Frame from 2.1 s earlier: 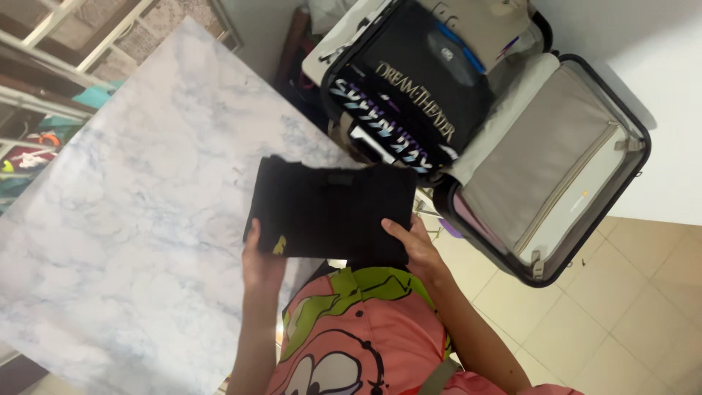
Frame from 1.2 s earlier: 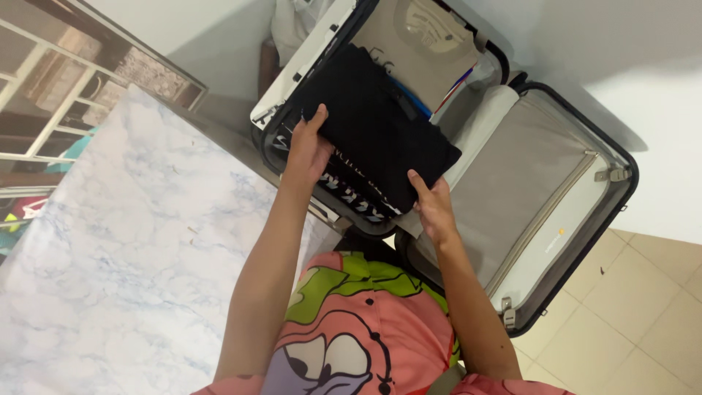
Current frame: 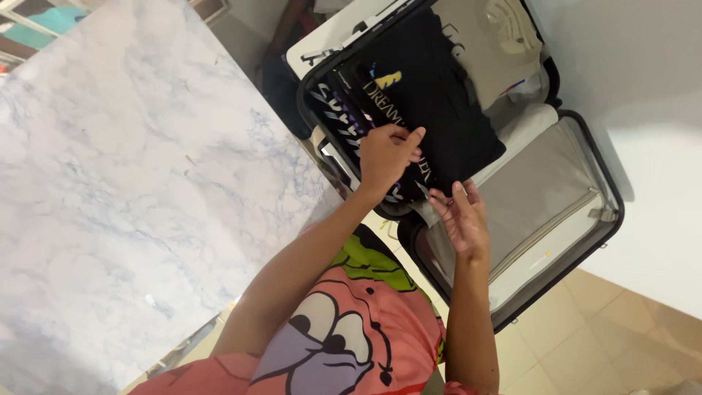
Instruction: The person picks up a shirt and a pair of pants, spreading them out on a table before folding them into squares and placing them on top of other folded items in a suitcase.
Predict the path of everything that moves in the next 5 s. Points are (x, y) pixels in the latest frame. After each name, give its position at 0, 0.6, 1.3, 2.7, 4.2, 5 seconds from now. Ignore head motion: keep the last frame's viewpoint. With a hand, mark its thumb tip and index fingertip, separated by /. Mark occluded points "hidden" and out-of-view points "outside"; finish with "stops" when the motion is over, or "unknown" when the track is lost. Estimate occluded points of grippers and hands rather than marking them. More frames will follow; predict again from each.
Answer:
folded black shirt with small yellow print: (433, 97) (425, 105) (413, 102) (405, 112) (391, 102) (398, 100)
black Dream Theater T-shirt: (393, 113) (393, 113) (400, 162) (544, 210) (538, 191) (529, 192)
left hand: (422, 130)/(415, 140) (431, 137)/(413, 135) (405, 117)/(396, 106) (402, 136)/(382, 119) (405, 149)/(403, 165) (403, 119)/(382, 116)
right hand: (456, 182)/(453, 178) (455, 183)/(456, 173) (435, 170)/(428, 175) (585, 233)/(589, 228) (590, 224)/(597, 217) (584, 227)/(584, 227)

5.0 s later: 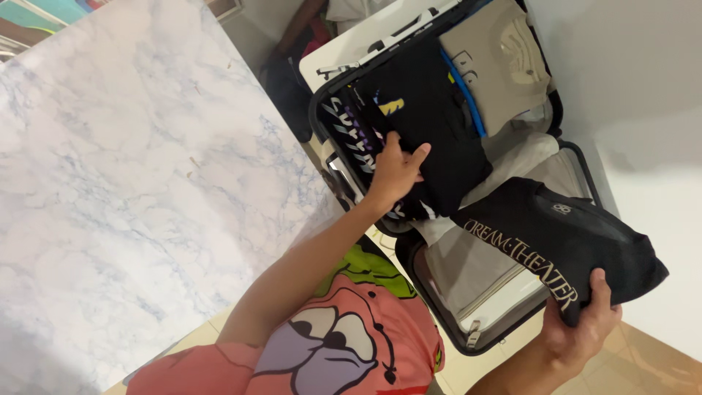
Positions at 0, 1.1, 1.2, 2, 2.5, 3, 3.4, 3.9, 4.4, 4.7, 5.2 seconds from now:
folded black shirt with small yellow print: (422, 123) (414, 136) (413, 136) (414, 139) (395, 122) (391, 113) (387, 112) (398, 133) (398, 133) (396, 136) (403, 141)
black Dream Theater T-shirt: (559, 244) (556, 256) (552, 257) (553, 261) (515, 223) (487, 223) (480, 222) (464, 229) (487, 245) stops
left hand: (427, 144)/(402, 136) (366, 103)/(352, 83) (364, 103)/(357, 85) (392, 131)/(390, 108) (405, 199)/(428, 169) (420, 181)/(428, 166) (411, 183)/(422, 169) (330, 128)/(359, 103) (306, 112)/(331, 99) (300, 111)/(328, 99) (323, 133)/(358, 110)
right hand: (601, 272)/(600, 271) (605, 293)/(610, 290) (601, 293)/(610, 287) (598, 291)/(607, 281) (546, 267)/(541, 265) (504, 262)/(500, 258) (491, 262)/(486, 257) (468, 268)/(465, 259) (423, 236)/(448, 210) (409, 216)/(417, 197) (410, 223)/(428, 188)

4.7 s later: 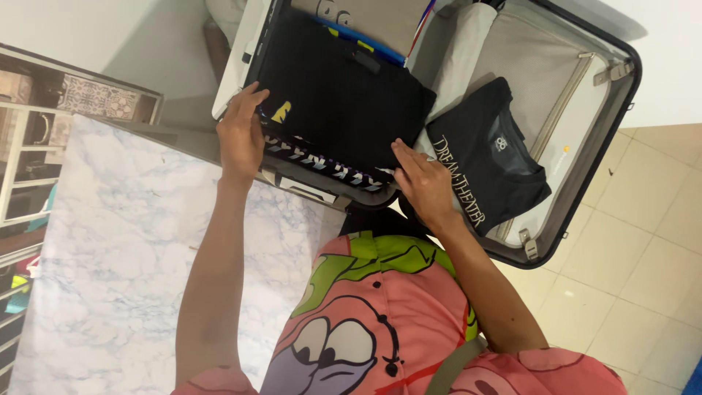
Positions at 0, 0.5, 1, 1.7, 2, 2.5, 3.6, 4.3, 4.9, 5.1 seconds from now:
folded black shirt with small yellow print: (342, 97) (350, 97) (350, 98) (356, 95) (355, 95) (353, 93) (349, 101) (340, 90) (343, 96) (347, 97)
left hand: (251, 114)/(264, 91) (278, 123)/(289, 87) (271, 126)/(287, 84) (267, 113)/(303, 76) (275, 110)/(305, 80) (279, 134)/(299, 92) (267, 129)/(299, 98) (257, 119)/(290, 90) (260, 136)/(284, 101) (259, 134)/(282, 103)
right hand: (400, 168)/(395, 144) (405, 174)/(398, 130) (382, 176)/(395, 130) (373, 178)/(377, 128) (373, 176)/(378, 128) (378, 173)/(386, 128) (378, 171)/(376, 135) (371, 169)/(374, 129) (377, 177)/(388, 136) (380, 182)/(391, 143)

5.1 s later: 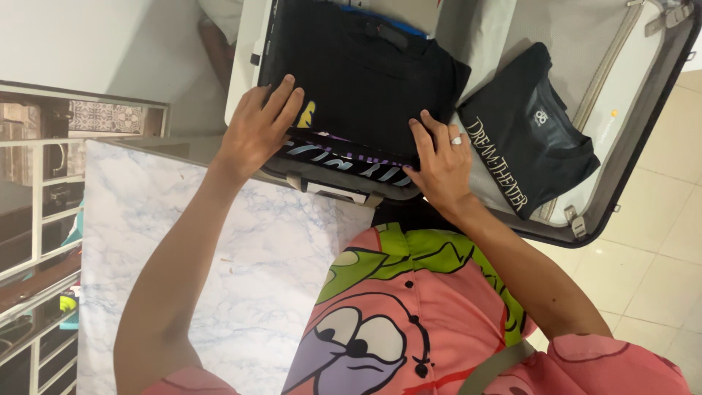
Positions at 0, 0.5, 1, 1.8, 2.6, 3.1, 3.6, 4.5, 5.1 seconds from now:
folded black shirt with small yellow print: (364, 79) (358, 84) (347, 79) (348, 80) (349, 84) (350, 91) (361, 86) (367, 88) (368, 99)
left hand: (284, 126)/(299, 90) (277, 141)/(292, 97) (269, 133)/(285, 80) (274, 139)/(293, 86) (265, 130)/(275, 89) (276, 136)/(274, 92) (269, 88)/(273, 88) (290, 84)/(272, 79) (290, 91)/(280, 79)
right hand: (407, 166)/(413, 121) (405, 169)/(404, 124) (395, 161)/(390, 119) (405, 156)/(393, 109) (406, 158)/(400, 121) (395, 168)/(396, 132) (418, 158)/(425, 127) (447, 140)/(462, 130) (430, 138)/(454, 132)

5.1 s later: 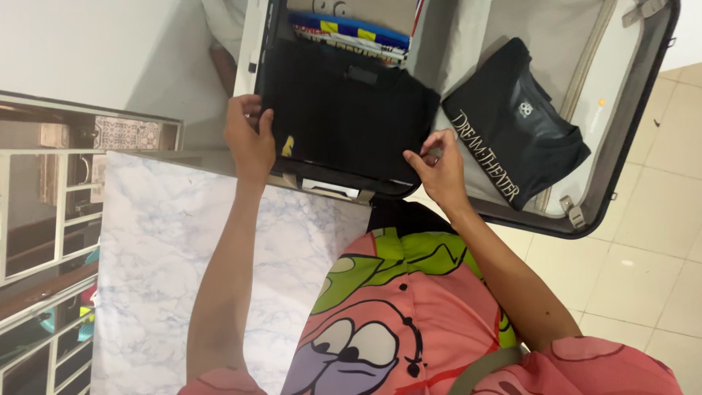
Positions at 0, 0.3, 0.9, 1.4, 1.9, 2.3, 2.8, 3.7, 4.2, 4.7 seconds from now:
black Dream Theater T-shirt: (512, 126) (512, 126) (512, 126) (512, 126) (512, 126) (512, 126) (505, 144) (441, 89) (401, 127) (394, 128)
left hand: (269, 109)/(258, 98) (281, 84)/(259, 72) (276, 56)/(265, 63) (270, 58)/(263, 72) (343, 86)/(319, 63) (330, 102)/(296, 74) (348, 142)/(316, 111) (315, 127)/(347, 111) (331, 116)/(334, 109) (324, 123)/(310, 113)
right hand: (407, 152)/(429, 146) (426, 105)/(447, 92) (422, 80)/(430, 92) (425, 89)/(434, 86) (418, 123)/(445, 108) (539, 138)/(565, 131) (548, 169)/(544, 173) (536, 98)/(525, 92) (459, 143)/(468, 124) (452, 165)/(466, 153)

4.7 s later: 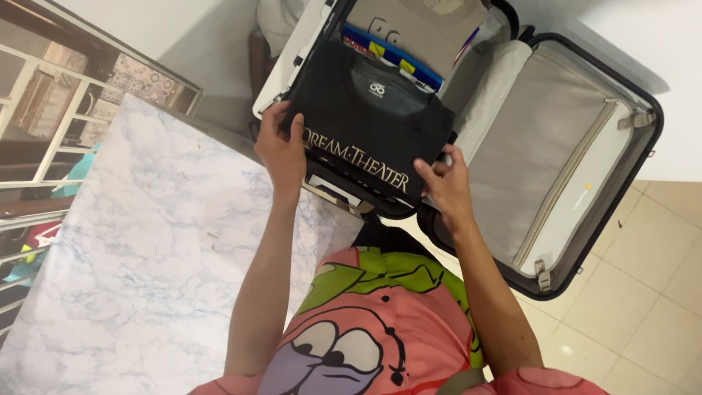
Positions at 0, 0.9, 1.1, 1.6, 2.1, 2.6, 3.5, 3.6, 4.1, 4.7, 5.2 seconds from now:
black Dream Theater T-shirt: (367, 123) (392, 141) (349, 41) stops
black Pink Floyd T-shirt: hidden hidden hidden outside outside outside outside (21, 361) (11, 323) outside outside
left hand: (300, 114)/(287, 104) outside/(453, 382) outside (300, 285)/(289, 268) (299, 327)/(271, 328) (287, 384)/outside (263, 239)/(255, 233) (275, 228)/(266, 222) (275, 233)/(290, 226) (260, 245)/(237, 217) (211, 255)/(198, 222)
right hand: (419, 158)/(432, 149) (429, 202)/(451, 185) (421, 205)/(433, 191) (327, 278)/(322, 264) (296, 317)/(276, 310) (259, 353)/(263, 347) (218, 146)/(222, 136) (262, 173)/(263, 158) (293, 175)/(276, 158) (258, 202)/(241, 191) (227, 140)/(203, 140)

